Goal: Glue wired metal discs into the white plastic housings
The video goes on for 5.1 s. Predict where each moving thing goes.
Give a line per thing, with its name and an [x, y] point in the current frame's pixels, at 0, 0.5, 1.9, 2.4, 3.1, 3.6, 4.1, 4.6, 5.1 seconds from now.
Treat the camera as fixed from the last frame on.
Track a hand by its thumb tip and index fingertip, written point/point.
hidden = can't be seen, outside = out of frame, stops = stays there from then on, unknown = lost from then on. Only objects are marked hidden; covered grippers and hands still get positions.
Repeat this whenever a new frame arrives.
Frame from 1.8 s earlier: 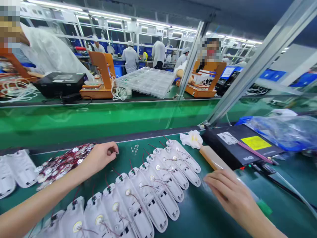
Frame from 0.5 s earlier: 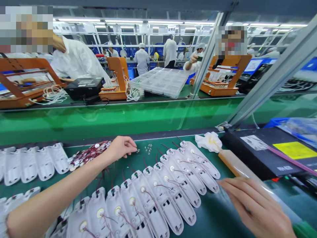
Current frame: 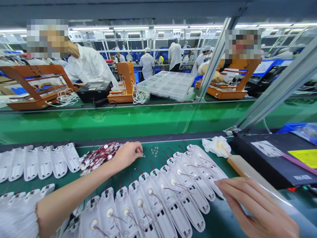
small metal clip: [143, 155] [154, 155] hidden [144, 149] stops
left hand: [142, 151]/[142, 149] [155, 155]/[154, 154] [142, 153]/[142, 153] [145, 150]/[143, 151] [144, 151]/[142, 151] [143, 150]/[140, 150] stops
right hand: [226, 191]/[218, 188] [178, 165]/[172, 162] [204, 167]/[201, 170] [239, 179]/[232, 183] [236, 178]/[229, 180] [229, 175]/[231, 182] [234, 178]/[233, 184] [235, 181]/[232, 183] [236, 183]/[230, 184]

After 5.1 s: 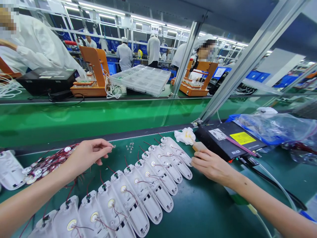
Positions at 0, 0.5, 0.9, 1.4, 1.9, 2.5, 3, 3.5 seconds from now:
small metal clip: [114, 146] [114, 146] [113, 146] [130, 167] [126, 190] [136, 196] [154, 206] [172, 216]
left hand: [114, 148]/[111, 148] [113, 149]/[111, 149] [112, 149]/[111, 149] [126, 165]/[130, 166] [125, 192]/[127, 190] [136, 203]/[134, 202] outside [141, 231]/outside
right hand: [197, 164]/[193, 166] [197, 164]/[193, 167] [198, 160]/[192, 162] [166, 168]/[164, 166] [134, 189]/[124, 196] [141, 197]/[138, 195] unknown

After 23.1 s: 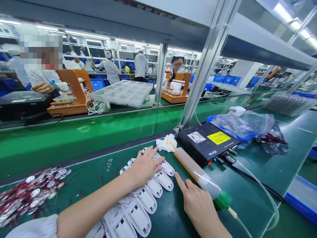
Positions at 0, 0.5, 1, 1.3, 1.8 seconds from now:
left hand: [161, 166]/[164, 158] [162, 167]/[165, 156] [167, 188]/[170, 175] [166, 188]/[170, 176] [155, 187]/[161, 176]
right hand: [190, 188]/[177, 173] [188, 193]/[178, 180] [189, 198]/[177, 185] [194, 203]/[176, 186] [180, 207]/[167, 191]

